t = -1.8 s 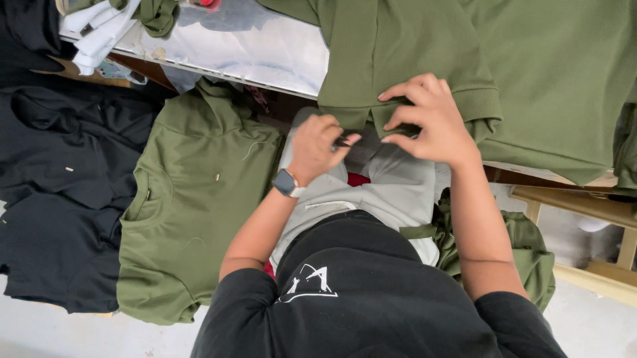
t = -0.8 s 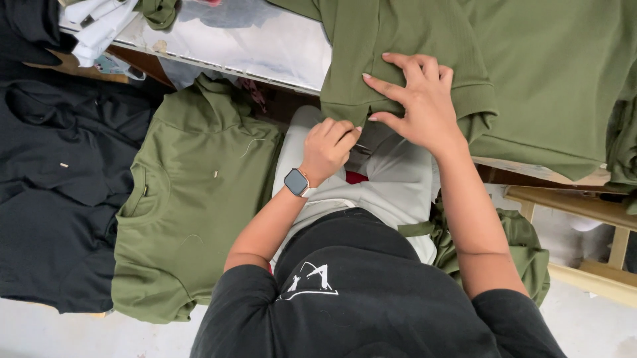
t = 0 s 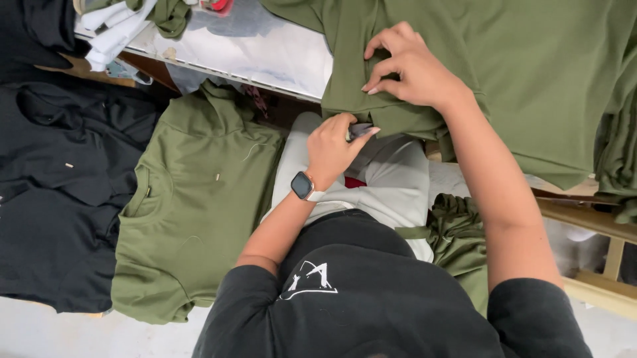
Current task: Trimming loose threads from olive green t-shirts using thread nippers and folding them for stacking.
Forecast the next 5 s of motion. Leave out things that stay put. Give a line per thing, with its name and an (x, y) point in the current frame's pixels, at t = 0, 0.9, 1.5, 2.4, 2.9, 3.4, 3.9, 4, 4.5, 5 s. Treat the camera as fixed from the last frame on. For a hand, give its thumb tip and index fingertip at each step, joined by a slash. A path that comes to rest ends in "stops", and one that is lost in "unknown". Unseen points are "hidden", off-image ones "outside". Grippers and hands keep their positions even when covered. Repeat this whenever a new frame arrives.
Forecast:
thread nippers: (358, 130) (358, 151) (351, 147) (343, 139) (334, 115) (348, 102) (370, 121) (367, 121) (372, 109) (381, 102)
left hand: (375, 129)/(353, 126) (361, 156)/(361, 147) (366, 136)/(350, 148) (370, 135)/(343, 146) (353, 116)/(335, 113) (355, 103)/(347, 95) (360, 120)/(367, 117) (365, 131)/(365, 119) (379, 117)/(368, 109) (385, 108)/(373, 106)
right hand: (369, 89)/(367, 92) (372, 79)/(370, 84) (369, 84)/(363, 81) (367, 94)/(371, 67) (433, 83)/(442, 85) (426, 61)/(435, 60) (396, 97)/(399, 97) (409, 92)/(408, 95) (411, 96)/(406, 101) (404, 98)/(404, 104)

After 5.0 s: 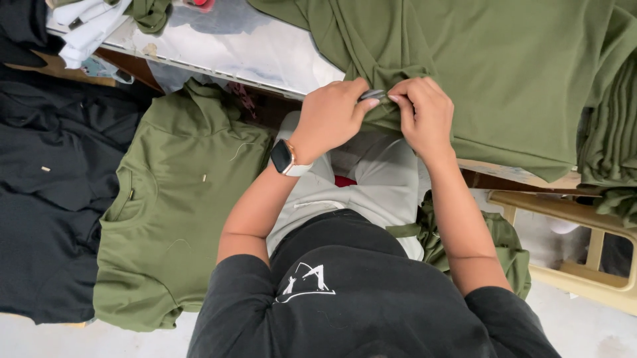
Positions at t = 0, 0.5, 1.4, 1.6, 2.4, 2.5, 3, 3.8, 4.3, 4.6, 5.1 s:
olive green t-shirt: (463, 66) (464, 66) (425, 67) (425, 66) (427, 64) (424, 63) (418, 64) (415, 66) (417, 66) (424, 66) (431, 67)
thread nippers: (370, 95) (354, 76) (445, 149) (497, 165) (461, 112) (459, 111) (458, 111) (454, 116) (435, 108) (428, 103) (474, 142)
left hand: (374, 101)/(362, 100) (370, 79)/(354, 83) (436, 153)/(455, 132) (484, 159)/(504, 150) (461, 122)/(454, 111) (459, 120)/(455, 107) (458, 120)/(457, 106) (455, 131)/(450, 113) (445, 114)/(432, 113) (449, 112)/(431, 113) (474, 142)/(482, 141)
right hand: (393, 91)/(393, 98) (419, 83)/(413, 93) (512, 162)/(554, 161) (523, 157)/(552, 161) (461, 133)/(463, 136) (467, 133)/(465, 137) (520, 136)/(499, 141) (495, 159)/(489, 162) (495, 142)/(501, 147) (500, 154)/(501, 164) (492, 149)/(497, 161)

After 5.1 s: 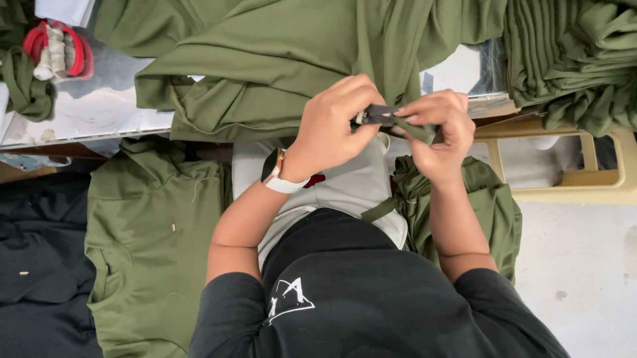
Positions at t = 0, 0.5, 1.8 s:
olive green t-shirt: (304, 58) (305, 58) (360, 56)
thread nippers: (376, 115) (369, 122) (113, 102)
left hand: (377, 115)/(381, 113) (385, 125)/(381, 131) (117, 98)/(99, 90)
right hand: (397, 115)/(408, 125) (401, 131)/(411, 147) (516, 80)/(525, 88)

